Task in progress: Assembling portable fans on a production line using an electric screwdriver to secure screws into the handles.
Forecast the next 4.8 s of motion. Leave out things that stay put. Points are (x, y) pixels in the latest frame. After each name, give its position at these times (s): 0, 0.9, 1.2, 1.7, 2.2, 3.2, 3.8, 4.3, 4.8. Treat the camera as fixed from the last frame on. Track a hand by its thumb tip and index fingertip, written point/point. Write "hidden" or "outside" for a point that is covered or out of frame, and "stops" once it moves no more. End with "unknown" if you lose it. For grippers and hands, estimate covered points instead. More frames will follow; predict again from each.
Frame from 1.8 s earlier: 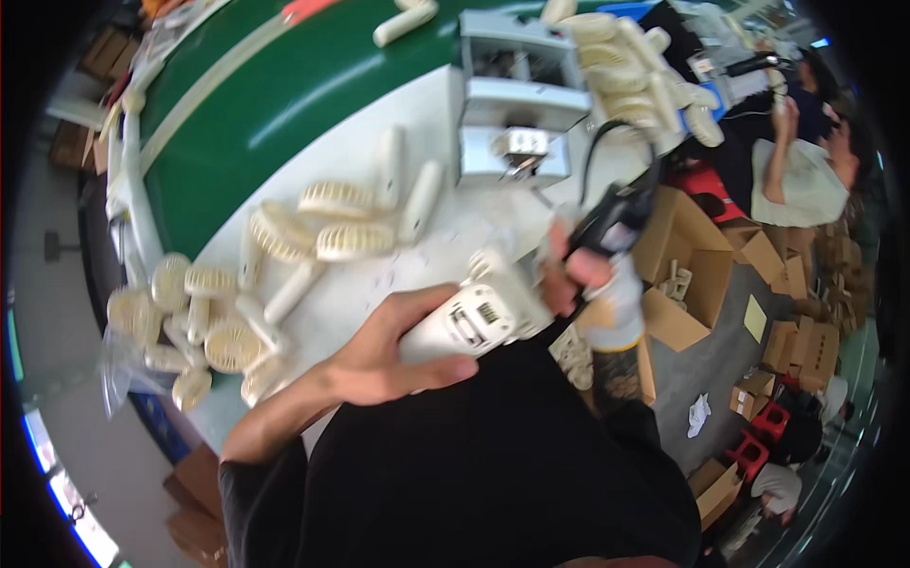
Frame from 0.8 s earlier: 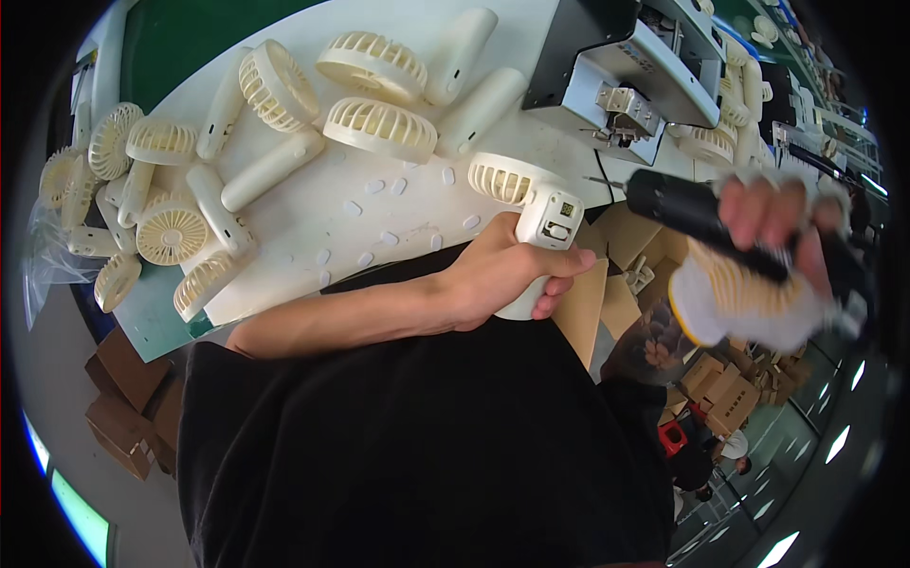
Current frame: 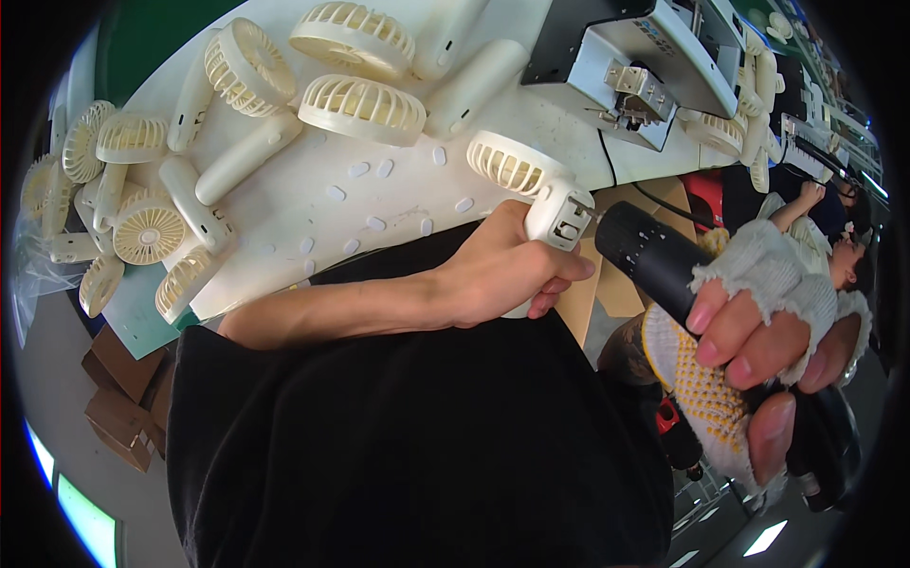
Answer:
black electric screwdriver: (718, 319) (765, 191) (757, 293) (733, 312) (726, 315) (584, 183) (601, 215) (615, 251) (625, 193)
cream portable fan: (547, 210) (540, 214) (535, 210) (542, 211) (540, 211) outside outside stops
left hand: (584, 266)/(563, 273) (583, 277)/(560, 271) (579, 270)/(557, 268) (581, 273)/(561, 272) (586, 267)/(564, 270) outside unknown
right hand: (763, 435)/(807, 368) (815, 192)/(831, 173) (832, 406)/(856, 337) (779, 426)/(817, 355) (775, 414)/(806, 347) (542, 189)/(567, 171) (557, 207)/(582, 191) (568, 237)/(594, 229) (569, 194)/(596, 136)

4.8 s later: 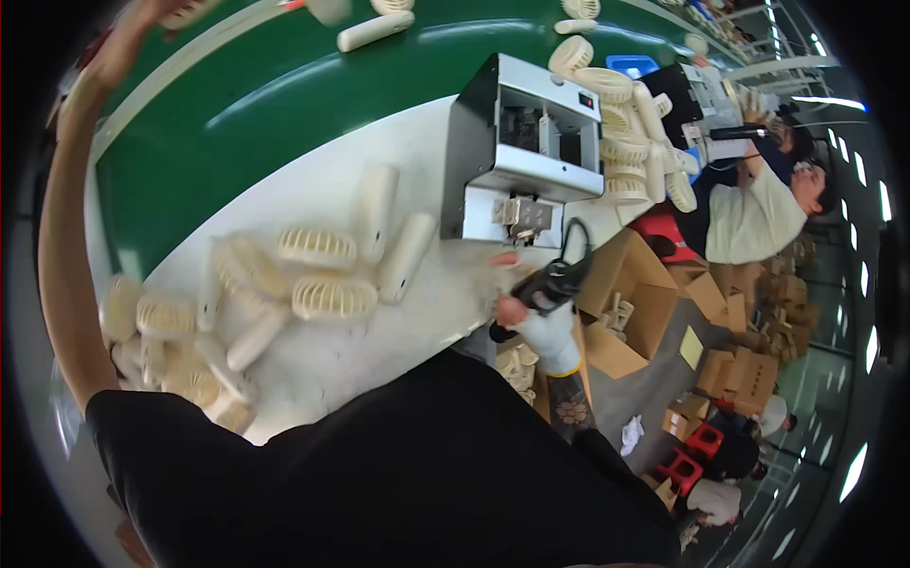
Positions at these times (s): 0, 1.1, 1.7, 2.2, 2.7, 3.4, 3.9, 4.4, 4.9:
black electric screwdriver: (545, 291) (655, 340) (607, 270) (610, 340) (654, 178) (613, 280) (614, 344) (595, 350) (628, 293)
cream portable fan: (192, 11) (467, 341) (472, 318) (480, 319) (471, 324) (474, 325) (479, 324) (483, 322) (476, 328)
right hand: (498, 311)/(512, 254) (706, 339)/(719, 311) (689, 275)/(686, 245) (705, 442)/(707, 379) (745, 179)/(740, 134) (710, 302)/(699, 263) (715, 430)/(715, 365) (664, 428)/(694, 363) (697, 337)/(705, 302)

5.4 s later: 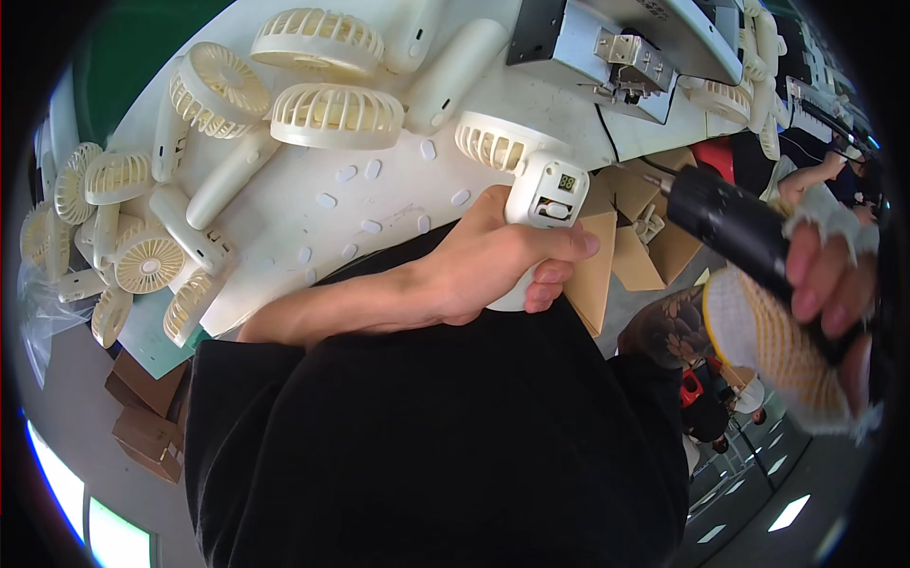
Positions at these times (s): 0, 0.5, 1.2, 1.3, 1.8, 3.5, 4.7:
black electric screwdriver: (768, 256) (735, 286) (723, 359) (727, 397) (653, 132) (614, 175) (638, 248)
cream portable fan: (533, 192) (536, 195) (524, 203) (529, 211) (522, 180) outside hidden
left hand: (594, 245)/(563, 255) (595, 248)/(566, 258) (585, 269)/(561, 281) (580, 291)/(551, 300) (504, 321)/(553, 280) unknown
right hand: (858, 377)/(878, 300) (798, 437)/(839, 357) (769, 490)/(838, 447) (769, 480)/(825, 450) (581, 149)/(611, 116) (577, 181)/(601, 158) (595, 281)/(610, 230)

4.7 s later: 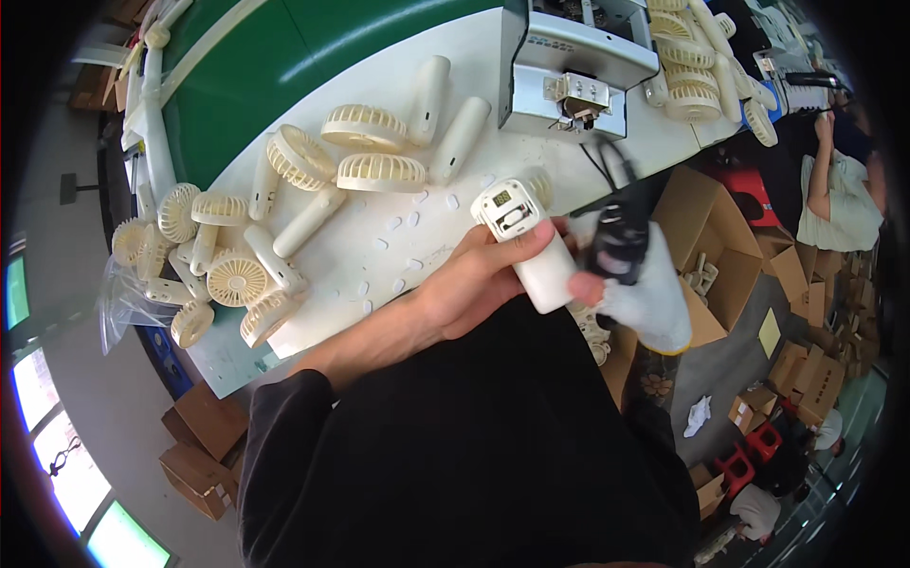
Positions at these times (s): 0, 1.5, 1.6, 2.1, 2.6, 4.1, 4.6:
black electric screwdriver: (619, 241) (674, 214) (672, 215) (728, 203) (680, 147) (720, 253) (593, 181)
cream portable fan: (523, 234) (554, 217) (554, 217) (546, 221) (536, 219) (527, 261) outside
left hand: (549, 228)/(565, 225) (587, 257)/(573, 256) (588, 257)/(574, 256) (581, 258)/(564, 257) (573, 255)/(559, 252) (537, 336)/(567, 300) (447, 49)/(412, 49)
right hand: (582, 274)/(595, 235) (797, 339)/(811, 227) (790, 322)/(803, 217) (841, 302)/(840, 253) (788, 139)/(759, 87) (753, 307)/(761, 274) (562, 195)/(573, 175)

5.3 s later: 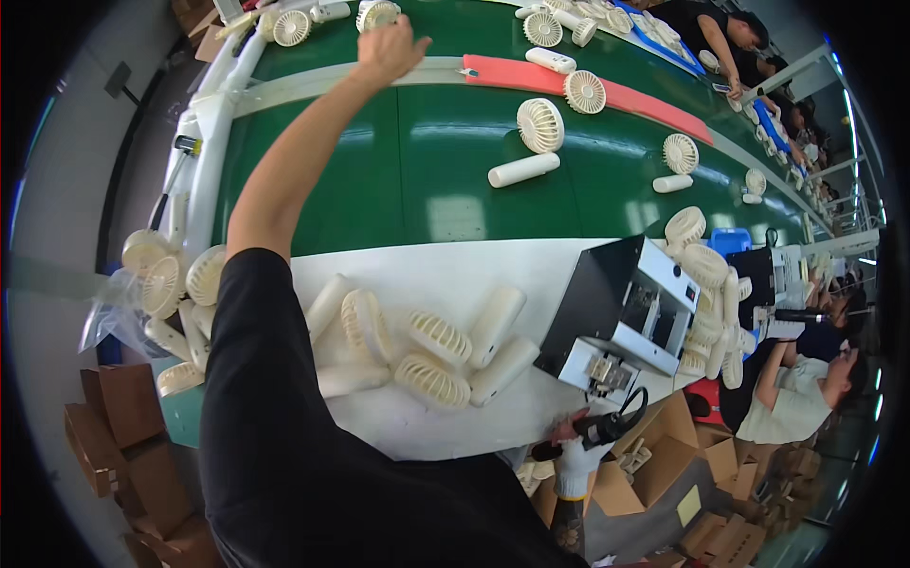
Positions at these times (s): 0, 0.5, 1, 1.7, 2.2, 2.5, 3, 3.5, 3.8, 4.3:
black electric screwdriver: (594, 430) (585, 443) (611, 459) (623, 488) (660, 434) (651, 476) (649, 497) (642, 503) (677, 461) (657, 490)
cream portable fan: (377, 16) (364, 18) (453, 149) (507, 460) (521, 452) (528, 451) (532, 448) (536, 446) (529, 449) (526, 448)
left hand: (433, 40)/(399, 30) (374, 22)/(346, 16) (382, 83)/(405, 73) (540, 460)/(546, 457) (560, 476)/(547, 479) (556, 485)/(542, 481) (557, 484)/(541, 485) (559, 484)/(555, 480) (553, 485)/(539, 486) (553, 483)/(539, 483)
right hand: (558, 429)/(596, 411) (553, 438)/(568, 432) (554, 482)/(581, 411) (594, 504)/(602, 463) (696, 443)/(705, 431) (714, 505)/(718, 486) outside outside (716, 542)/(719, 525) (712, 531)/(720, 507)

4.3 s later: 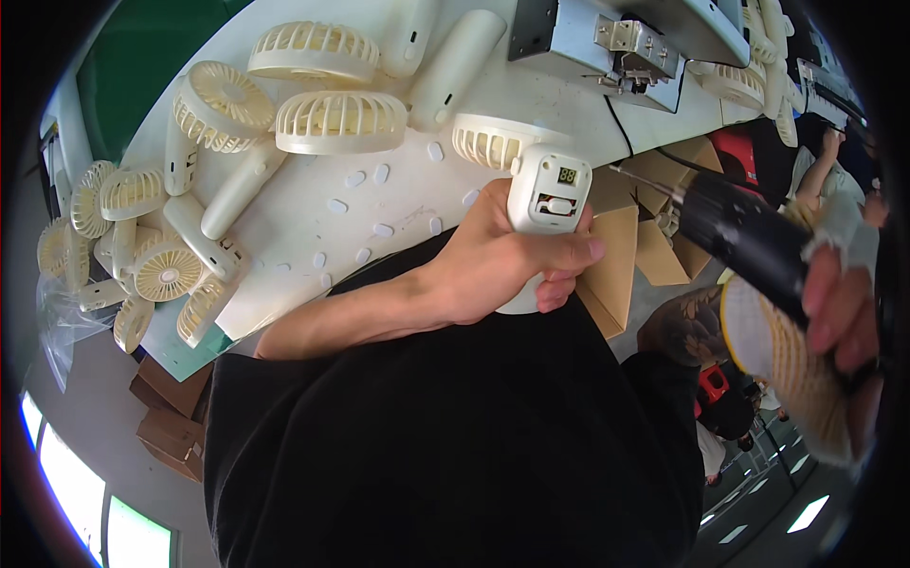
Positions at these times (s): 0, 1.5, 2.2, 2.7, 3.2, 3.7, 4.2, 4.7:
black electric screwdriver: (782, 270) (730, 183) (593, 139) (610, 216) (642, 165) (668, 324) (778, 268) (776, 122)
cream portable fan: (536, 192) (519, 201) outside outside outside outside hidden hidden
cream portable fan: hidden hidden hidden hidden hidden (529, 285) (503, 202) (555, 177)
left hand: (597, 249)/(574, 253) (510, 299)/(567, 264) unknown

